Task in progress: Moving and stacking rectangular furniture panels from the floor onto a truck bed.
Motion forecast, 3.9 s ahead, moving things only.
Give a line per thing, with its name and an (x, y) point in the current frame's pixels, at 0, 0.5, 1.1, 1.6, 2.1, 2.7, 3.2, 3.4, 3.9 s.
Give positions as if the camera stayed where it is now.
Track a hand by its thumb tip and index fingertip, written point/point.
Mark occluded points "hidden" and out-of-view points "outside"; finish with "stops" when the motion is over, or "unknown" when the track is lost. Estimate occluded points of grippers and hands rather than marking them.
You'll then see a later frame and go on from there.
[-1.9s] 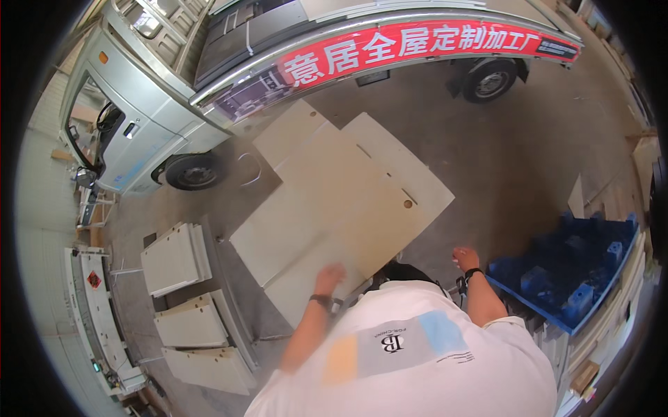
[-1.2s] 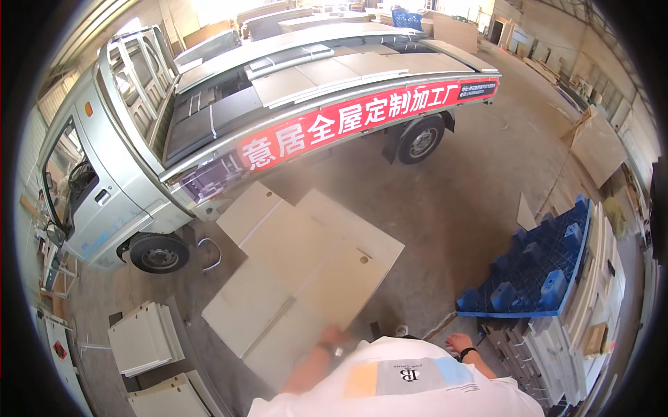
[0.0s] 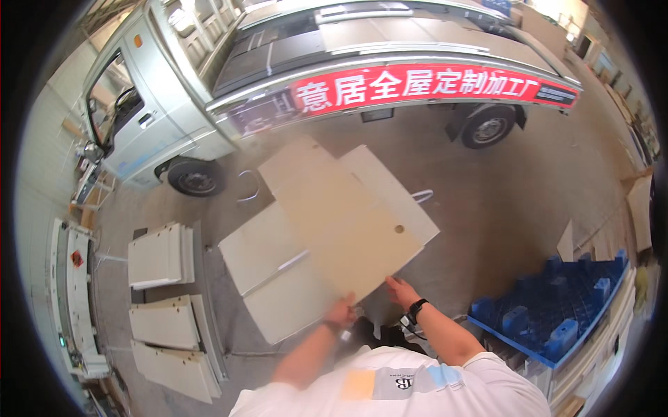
strapped beige panel bundle with two round holes: (336, 214) (369, 252) (417, 231) (483, 188) (533, 129) (539, 90) (521, 67) (508, 60) (486, 45)
left hand: (351, 291)/(353, 300) (340, 279)/(347, 277) (359, 243)/(372, 243) (443, 185)/(448, 184) (511, 112)/(513, 114) (534, 90)/(531, 88) (520, 62)/(519, 67) (509, 60)/(510, 67) (490, 46)/(492, 50)
right hand: (388, 276)/(389, 278) (452, 302)/(449, 301) (513, 280)/(510, 285) (571, 238)/(560, 239) (593, 193)/(587, 193) (595, 125)/(587, 123) (572, 77)/(566, 79) (556, 62)/(551, 64) (534, 57)/(531, 51)

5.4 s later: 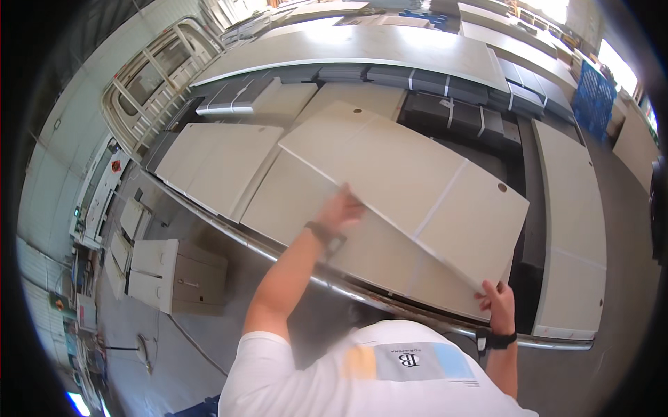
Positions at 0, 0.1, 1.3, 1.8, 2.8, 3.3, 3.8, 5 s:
strapped beige panel bundle with two round holes: (399, 186) (400, 189) (398, 190) (398, 194) (396, 196) (390, 197) (393, 194) (251, 231)
left hand: (349, 185)/(357, 195) (349, 184)/(357, 194) (358, 190)/(363, 199) (346, 195)/(354, 205) (344, 199)/(346, 197) (346, 195)/(349, 199) (350, 190)/(355, 189) (199, 258)/(206, 244)
right hand: (488, 275)/(486, 278) (481, 289)/(479, 290) (496, 267)/(491, 260) (505, 272)/(492, 268) (484, 286)/(478, 275) (483, 291)/(469, 282) (493, 280)/(480, 272) (337, 300)/(351, 287)

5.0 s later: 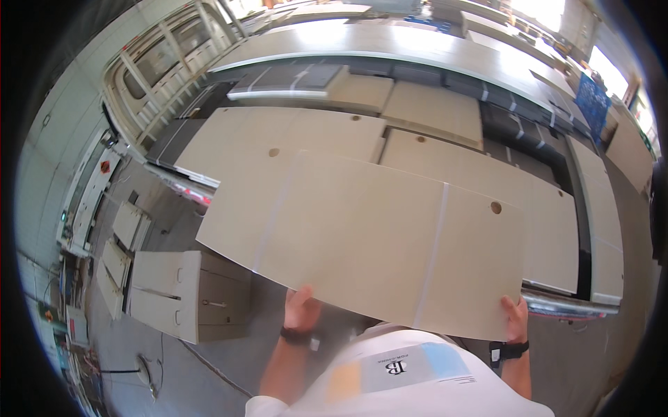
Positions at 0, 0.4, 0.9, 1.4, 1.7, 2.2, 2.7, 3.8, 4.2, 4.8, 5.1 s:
strapped beige panel bundle with two round holes: (357, 240) (295, 206) (261, 158) stops
strapped panel bundle with dark gray top: (287, 81) (287, 81) (287, 81) (287, 81) (292, 85) (301, 90) (294, 91) (338, 165) (356, 173) (388, 193) (398, 202)
left hand: (309, 284)/(311, 261) (242, 231)/(250, 221) (209, 179)/(211, 187) (216, 98)/(218, 101) (237, 93)/(233, 94) (242, 89)/(244, 96) (231, 88)/(233, 99) (232, 162)/(237, 155) (250, 164)/(248, 167) (259, 162)/(251, 169) (242, 170)/(241, 170)
right hand: (506, 295)/(501, 284) (433, 229)/(430, 228) (375, 178)/(387, 179) (325, 93)/(336, 102) (330, 98)/(344, 101) (340, 90)/(353, 101) (352, 89)/(353, 97) (467, 229)/(456, 229) (490, 239)/(475, 248) (497, 253)/(489, 244) (497, 253)/(489, 246)

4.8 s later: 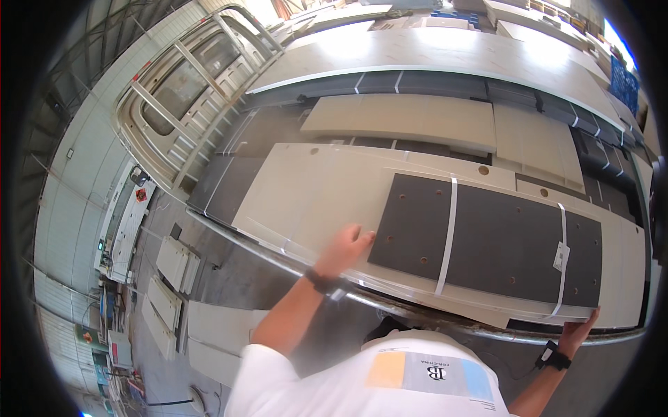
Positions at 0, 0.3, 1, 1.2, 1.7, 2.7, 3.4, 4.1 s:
strapped panel bundle with dark gray top: (496, 242) (506, 251) (457, 259) (384, 236) (233, 186) (216, 152) stops
left hand: (372, 235)/(358, 241) (363, 260)/(354, 253) (307, 284)/(326, 274) (260, 277)/(276, 265) (201, 261)/(205, 261) (196, 215)/(189, 216) (197, 209)/(192, 206) (269, 234)/(262, 202)
right hand: (599, 309)/(590, 297) (597, 307)/(590, 297) (609, 312)/(599, 299) (590, 274)/(582, 257) (290, 113)/(289, 114) (243, 165)/(245, 159) (273, 191)/(275, 181) (457, 320)/(491, 279)

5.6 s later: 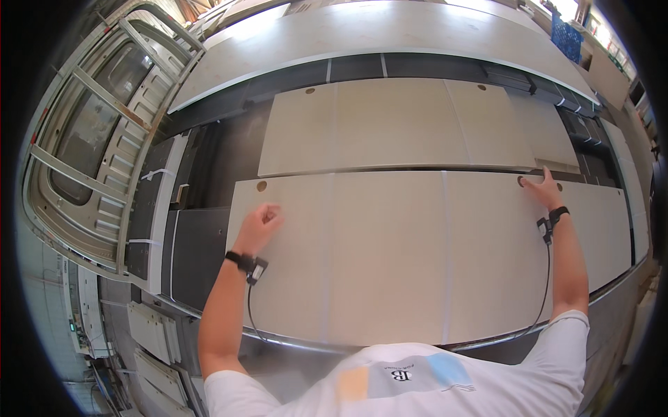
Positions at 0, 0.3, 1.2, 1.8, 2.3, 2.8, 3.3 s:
strapped beige panel bundle with two round holes: (397, 123) (397, 123) (397, 123) (387, 124) (370, 122) (372, 119) (369, 127)
left hand: (281, 215)/(278, 207) (285, 247)/(281, 231) (229, 176)/(228, 180) (252, 166)/(244, 176) (245, 162)/(248, 167) (241, 165)/(246, 172) (227, 180)/(224, 177)
right hand: (524, 179)/(544, 167) (523, 174)/(532, 155) (509, 168)/(513, 155) (509, 168)/(523, 160) (517, 171)/(525, 160) (516, 159)/(518, 158) (507, 186)/(519, 162)

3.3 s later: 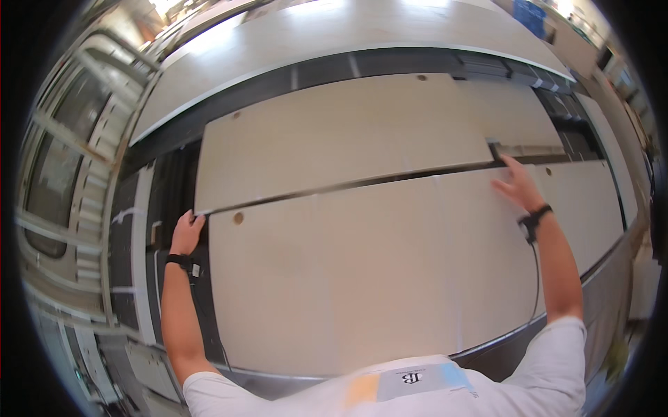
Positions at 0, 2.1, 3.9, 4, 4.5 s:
left hand: (200, 213)/(196, 209) outside outside outside outside
right hand: (496, 179)/(505, 153) outside outside outside outside

